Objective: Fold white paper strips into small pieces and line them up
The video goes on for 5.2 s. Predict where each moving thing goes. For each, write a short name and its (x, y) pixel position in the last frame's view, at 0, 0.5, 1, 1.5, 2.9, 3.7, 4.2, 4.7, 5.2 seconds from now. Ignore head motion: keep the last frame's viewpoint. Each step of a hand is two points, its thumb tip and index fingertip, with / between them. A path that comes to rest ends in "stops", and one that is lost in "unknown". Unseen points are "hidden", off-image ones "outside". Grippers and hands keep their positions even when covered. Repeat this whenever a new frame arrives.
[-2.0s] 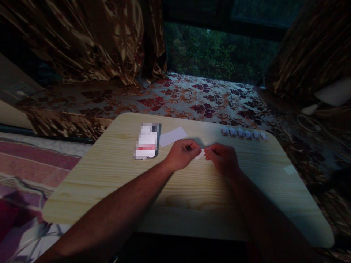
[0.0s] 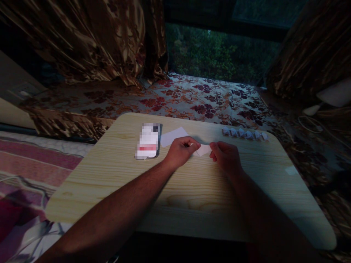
left hand: (201, 145)/(199, 147) (202, 146)/(200, 144) (201, 147)/(203, 140) (200, 146)/(199, 141) (206, 150)/(203, 142) (206, 151)/(208, 150) (208, 156)/(206, 149) (204, 151)/(204, 151) (203, 152)/(204, 148)
right hand: (211, 143)/(211, 155) (215, 141)/(214, 153) (208, 149)/(207, 151) (209, 147)/(209, 152) (210, 147)/(209, 146) (207, 149)/(208, 147) (211, 149)/(210, 148) (208, 153)/(208, 152) (209, 151)/(207, 150)

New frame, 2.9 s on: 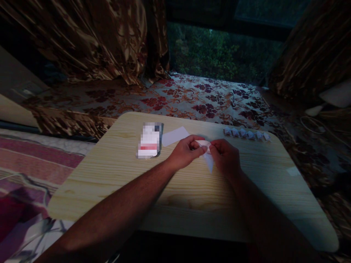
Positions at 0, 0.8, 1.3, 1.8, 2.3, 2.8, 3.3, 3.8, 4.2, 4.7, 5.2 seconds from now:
left hand: (207, 149)/(205, 141) (208, 151)/(209, 150) (209, 156)/(208, 149) (206, 151)/(205, 150) (205, 152)/(205, 148) (203, 149)/(203, 146) (204, 151)/(201, 147) (204, 151)/(202, 147) (206, 152)/(203, 154) (205, 153)/(202, 156) (207, 155)/(202, 158)
right hand: (211, 147)/(211, 146) (209, 149)/(209, 147) (212, 149)/(211, 148) (209, 153)/(209, 152) (211, 151)/(208, 150) (215, 153)/(210, 149) (211, 151)/(211, 146) (210, 152)/(209, 143) (207, 154)/(206, 144) (208, 151)/(209, 153) (208, 153)/(207, 155)

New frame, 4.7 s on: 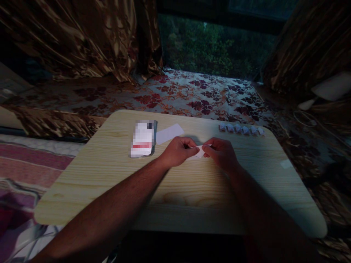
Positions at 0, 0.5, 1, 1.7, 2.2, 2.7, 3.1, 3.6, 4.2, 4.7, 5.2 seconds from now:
folded white paper: (200, 152) (200, 155) (199, 152) (200, 149) (200, 147) (198, 146) stops
left hand: (199, 150)/(197, 153) (201, 151)/(196, 154) (199, 149)/(195, 153) (199, 148)/(196, 150) (198, 143)/(197, 147) (197, 143)/(197, 144) (200, 144)/(198, 145) (201, 144)/(197, 144) (201, 142)/(196, 142) (197, 143)/(195, 144) (197, 142)/(195, 144)
right hand: (203, 147)/(203, 149) (202, 149)/(201, 151) (203, 147)/(203, 151) (208, 140)/(207, 153) (204, 146)/(205, 151) (209, 140)/(210, 141) (205, 145)/(208, 141) (206, 144)/(207, 137) (206, 144)/(203, 144) (206, 144)/(203, 146) (204, 145)/(201, 147)

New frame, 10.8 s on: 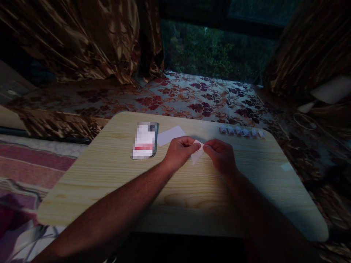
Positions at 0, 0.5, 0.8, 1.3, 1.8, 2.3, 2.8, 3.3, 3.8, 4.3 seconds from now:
folded white paper: (198, 151) (198, 152) (198, 152) (197, 154) (198, 154) (197, 154) (198, 157) (201, 163) stops
left hand: (201, 145)/(198, 147) (201, 145)/(197, 148) (202, 146)/(198, 148) (200, 144)/(197, 145) (201, 146)/(198, 145) (199, 144)/(196, 147) (201, 147)/(199, 149) (200, 155)/(197, 158) (201, 157)/(199, 160) (201, 158)/(197, 161)
right hand: (204, 147)/(203, 149) (205, 147)/(203, 149) (205, 147)/(204, 150) (205, 148)/(204, 150) (205, 147)/(204, 150) (204, 148)/(203, 151) (206, 149)/(206, 153) (204, 153)/(205, 156) stops

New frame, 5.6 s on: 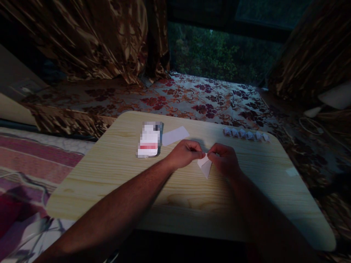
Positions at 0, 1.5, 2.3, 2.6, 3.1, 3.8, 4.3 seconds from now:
folded white paper: (205, 164) (206, 149) (206, 147) (206, 150) (210, 150) (205, 141) (207, 145)
left hand: (206, 155)/(202, 157) (203, 151)/(204, 141) (201, 149)/(201, 143) (200, 149)/(201, 147) (203, 149)/(208, 146) (202, 144)/(200, 143) (205, 147)/(202, 145)
right hand: (209, 155)/(209, 158) (212, 143)/(210, 143) (212, 146)/(213, 144) (211, 150)/(212, 148) (214, 150)/(214, 146) (213, 147)/(212, 144) (212, 148)/(210, 140)

